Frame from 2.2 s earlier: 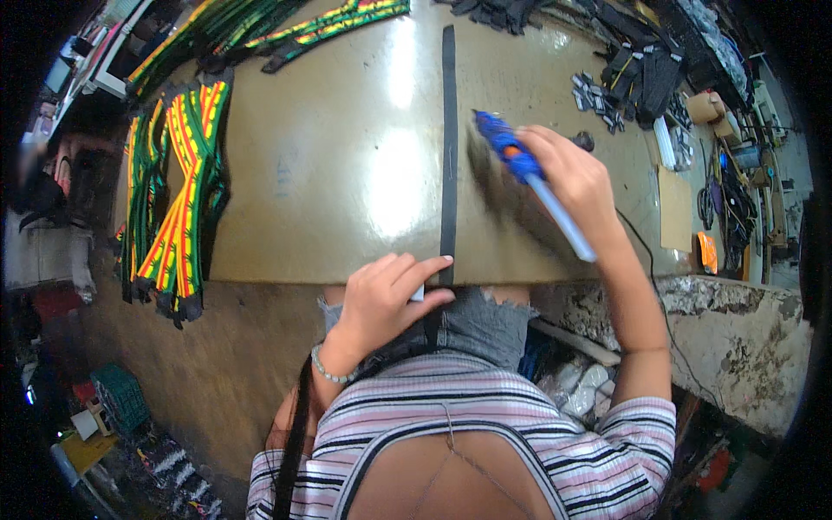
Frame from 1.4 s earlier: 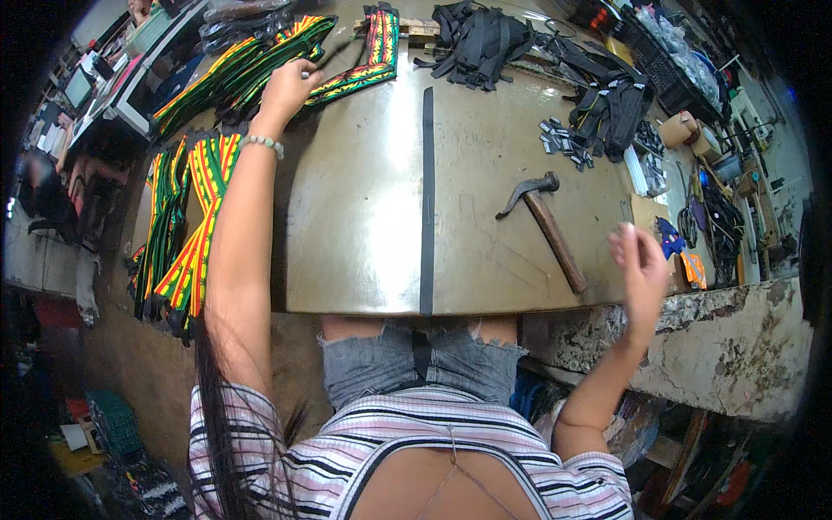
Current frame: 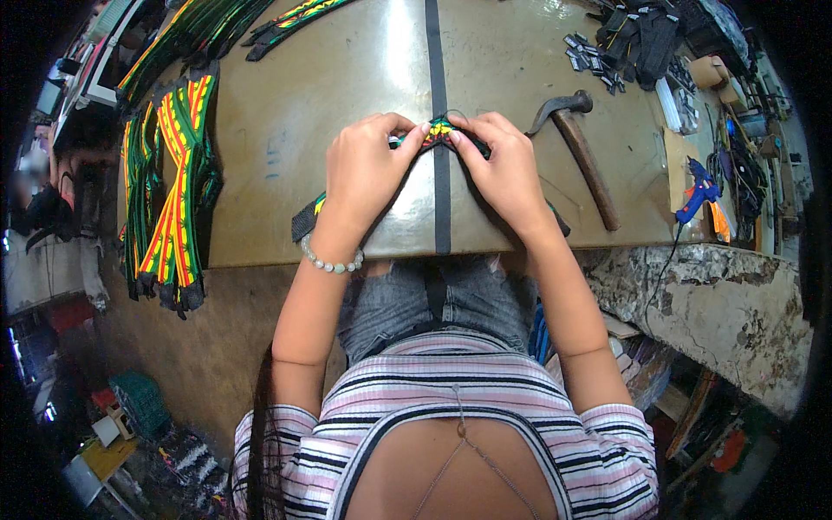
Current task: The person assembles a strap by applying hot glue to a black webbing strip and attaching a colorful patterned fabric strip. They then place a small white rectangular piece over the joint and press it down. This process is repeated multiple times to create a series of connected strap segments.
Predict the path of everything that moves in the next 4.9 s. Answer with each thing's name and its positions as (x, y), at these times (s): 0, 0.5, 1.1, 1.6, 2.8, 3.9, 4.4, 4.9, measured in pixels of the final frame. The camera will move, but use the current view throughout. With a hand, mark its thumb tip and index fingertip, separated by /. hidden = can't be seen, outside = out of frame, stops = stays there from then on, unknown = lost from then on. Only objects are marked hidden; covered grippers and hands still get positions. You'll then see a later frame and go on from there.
blue hot glue gun: (701, 190) (701, 190) (701, 190) (701, 190) (700, 189) (521, 126) (654, 121) (711, 200)
V-shaped patterned strap with black backing: (439, 130) (437, 130) (443, 129) (439, 130) (443, 132) (442, 141) (446, 140) (450, 144)
left hand: (425, 130)/(406, 130) (426, 133)/(414, 131) (420, 138)/(408, 131) (417, 90)/(413, 82) (410, 144)/(407, 134) (427, 154)/(417, 145) (399, 141)/(392, 140) outside
right hand: (458, 135)/(456, 121) (455, 145)/(451, 124) (456, 162)/(443, 135) (461, 169)/(448, 138) (694, 192)/(704, 211) (505, 145)/(528, 114) (653, 143)/(649, 142) (649, 122)/(651, 130)

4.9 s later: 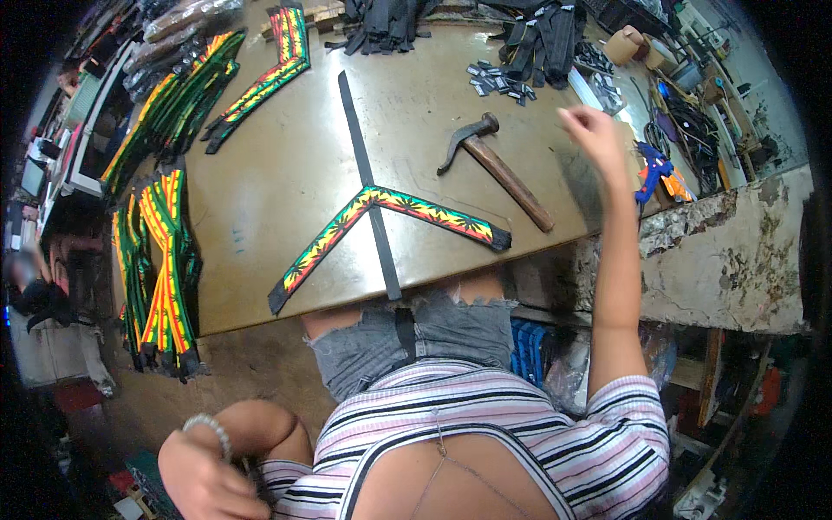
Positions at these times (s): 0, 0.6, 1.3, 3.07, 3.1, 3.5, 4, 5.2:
black webbing strip: (368, 185) (368, 185) (368, 185) (354, 168) (363, 186) (358, 169) (362, 186) (361, 189)
V-shaped patterned strap with black backing: (372, 196) (372, 196) (375, 222) stops
wooden-handled hammer: (494, 165) (494, 165) (494, 165) (494, 165) (494, 165) (494, 165) (494, 165) (447, 169)
small black and grey tag: hidden (486, 82) (407, 225) (388, 222) stops
bunch of white and black printed labels: hidden (315, 222) hidden (348, 227) (348, 227) hidden hidden hidden
left hand: outside (322, 210)/(320, 196) (364, 239)/(361, 228) (376, 231)/(359, 217) (377, 232)/(359, 217) (378, 231)/(369, 211) (377, 230)/(373, 208) (356, 246)/(343, 242)
right hand: (567, 118)/(573, 124) (488, 88)/(488, 84) (417, 220)/(415, 210) (368, 215)/(365, 202) (367, 205)/(366, 197) (374, 179)/(378, 174) (418, 238)/(396, 222) (462, 194)/(483, 192)

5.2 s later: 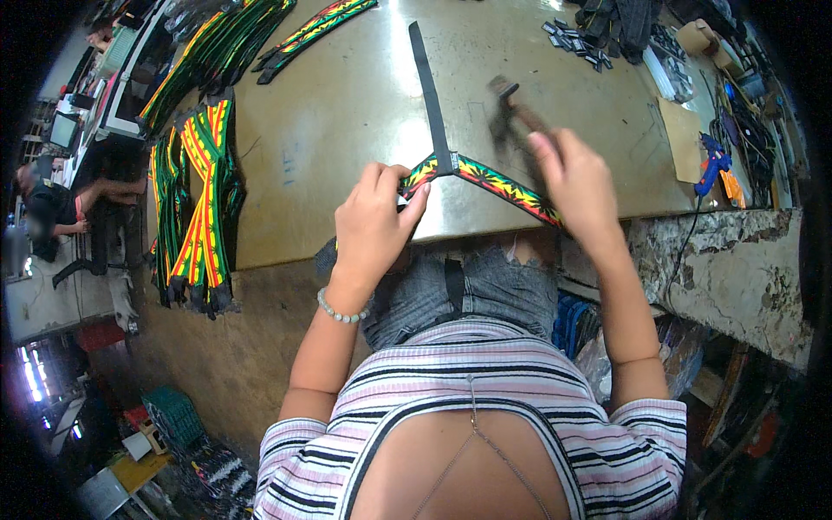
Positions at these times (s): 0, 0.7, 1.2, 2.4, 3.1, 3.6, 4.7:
blue hot glue gun: (714, 160) (714, 160) (714, 160) (717, 158) (513, 107) (510, 136) (691, 141)
black webbing strip: (437, 123) (483, 118) (455, 135) (455, 170) stops
V-shaped patterned strap with black backing: (445, 164) (470, 174) (458, 168) (451, 152) (453, 152) (452, 153) (478, 157)
wooden-handled hammer: (523, 120) (579, 109) stops
bunch of white and black printed labels: hidden (431, 159) (427, 163) (410, 189) (420, 190) (419, 188) (435, 197)
left hand: (418, 186)/(405, 180) (444, 170)/(435, 153) (433, 155)/(424, 141) (425, 169)/(428, 151) (428, 172)/(433, 159) (426, 174)/(432, 161) (437, 162)/(424, 119)
right hand: (537, 147)/(555, 149) (456, 143)/(449, 165) (451, 147)/(438, 110) (705, 148)/(721, 165) (509, 128)/(522, 89) (509, 161)/(524, 120) (462, 193)/(450, 186)

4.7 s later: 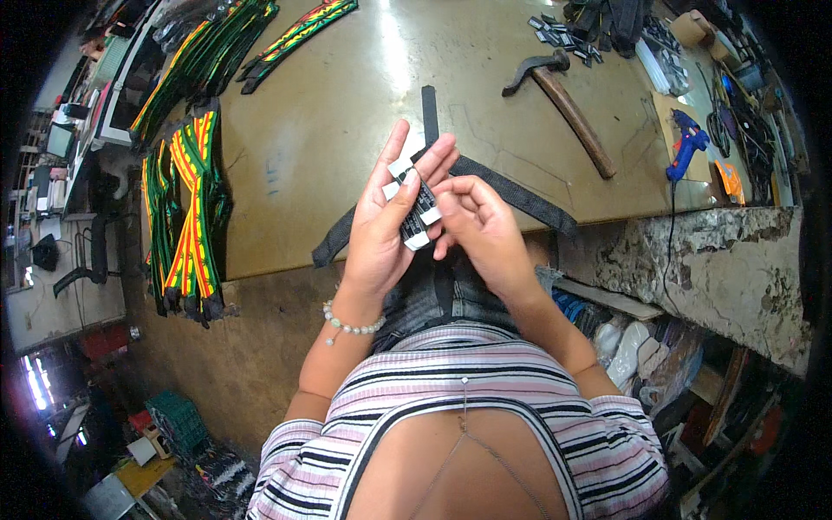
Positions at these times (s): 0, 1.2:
bunch of white and black printed labels: (413, 205) (432, 236)
left hand: (412, 171)/(402, 125) (437, 221)/(437, 215)

